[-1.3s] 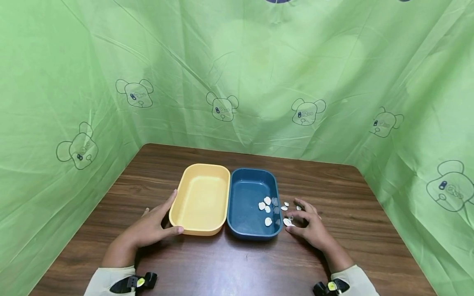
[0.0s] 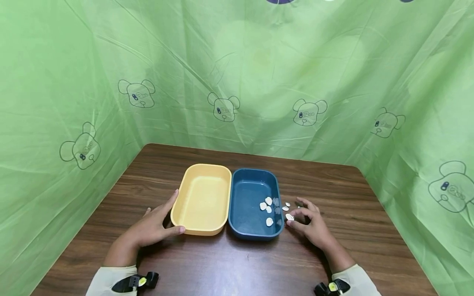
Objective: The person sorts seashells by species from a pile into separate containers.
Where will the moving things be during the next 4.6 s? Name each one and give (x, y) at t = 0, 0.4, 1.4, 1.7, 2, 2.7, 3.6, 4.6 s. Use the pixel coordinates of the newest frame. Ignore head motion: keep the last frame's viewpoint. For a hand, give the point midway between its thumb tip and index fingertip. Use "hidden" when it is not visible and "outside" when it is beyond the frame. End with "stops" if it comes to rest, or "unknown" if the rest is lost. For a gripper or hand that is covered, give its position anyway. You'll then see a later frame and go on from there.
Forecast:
large white seashell: (290, 217) (291, 209) (285, 198) (281, 200) (277, 200) (270, 215) stops
right hand: (289, 221) (290, 214) (284, 201) (279, 203) (274, 203) (272, 203) (287, 203) (302, 206)

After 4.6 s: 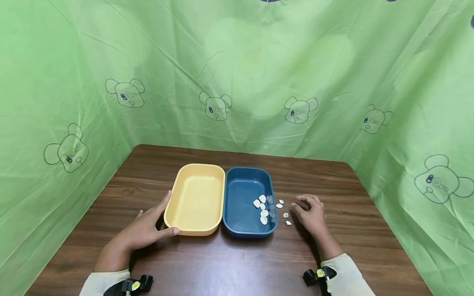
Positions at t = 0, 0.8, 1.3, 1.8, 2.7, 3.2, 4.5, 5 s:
small white and gray seashell: hidden (293, 205) (293, 205) (294, 206) (296, 202) (298, 198) (269, 184) (242, 190)
right hand: (295, 203) (293, 208) (293, 207) (293, 208) (296, 204) (298, 199) (268, 186) (240, 191)

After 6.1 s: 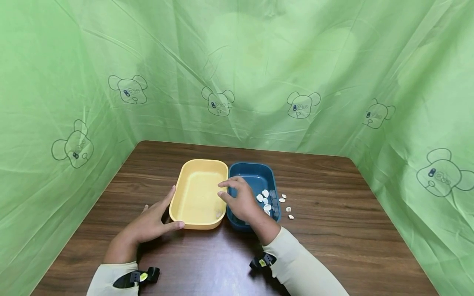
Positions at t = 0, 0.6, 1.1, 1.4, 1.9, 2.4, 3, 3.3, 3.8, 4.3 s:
right hand: (217, 191) (229, 189) (245, 186) (253, 188) (270, 188) (283, 191) (291, 192) (290, 194) (287, 198) (283, 201)

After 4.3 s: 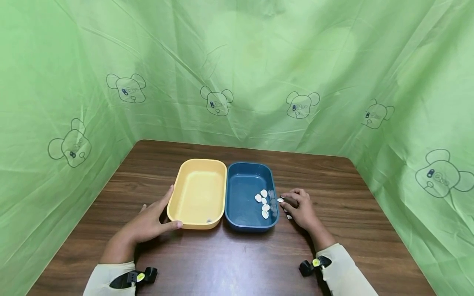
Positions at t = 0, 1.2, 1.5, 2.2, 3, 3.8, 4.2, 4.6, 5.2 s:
small pointed white seashell: (280, 200) (281, 200) (281, 200) (282, 199) (284, 195) (285, 185) (275, 182) (261, 182) (240, 186)
right hand: (281, 201) (281, 203) (281, 204) (283, 203) (285, 198) (286, 188) (275, 184) (261, 185) (240, 188)

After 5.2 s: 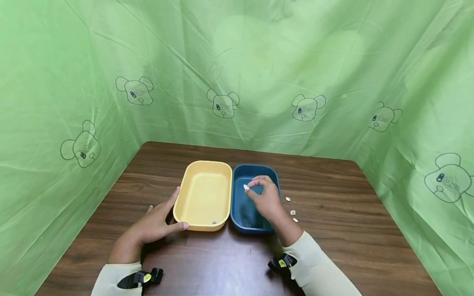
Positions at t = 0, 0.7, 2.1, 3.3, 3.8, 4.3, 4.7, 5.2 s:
small pointed white seashell: (246, 187) (228, 191) hidden hidden hidden hidden hidden hidden
right hand: (245, 190) (226, 193) (241, 190) (285, 188) (293, 192) (293, 193) (293, 196) (292, 199)

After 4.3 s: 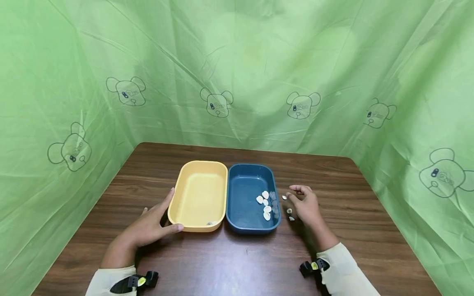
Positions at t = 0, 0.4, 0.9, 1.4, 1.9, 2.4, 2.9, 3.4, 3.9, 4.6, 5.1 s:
tiny white seashell: (284, 197) (284, 197) (284, 197) (284, 197) (284, 197) (284, 197) (285, 196) (286, 195) (287, 191) (284, 182) (270, 177)
right hand: (289, 192) (289, 194) (288, 198) (286, 199) (286, 199) (285, 200) (286, 199) (287, 197) (288, 194) (285, 185) (271, 179)

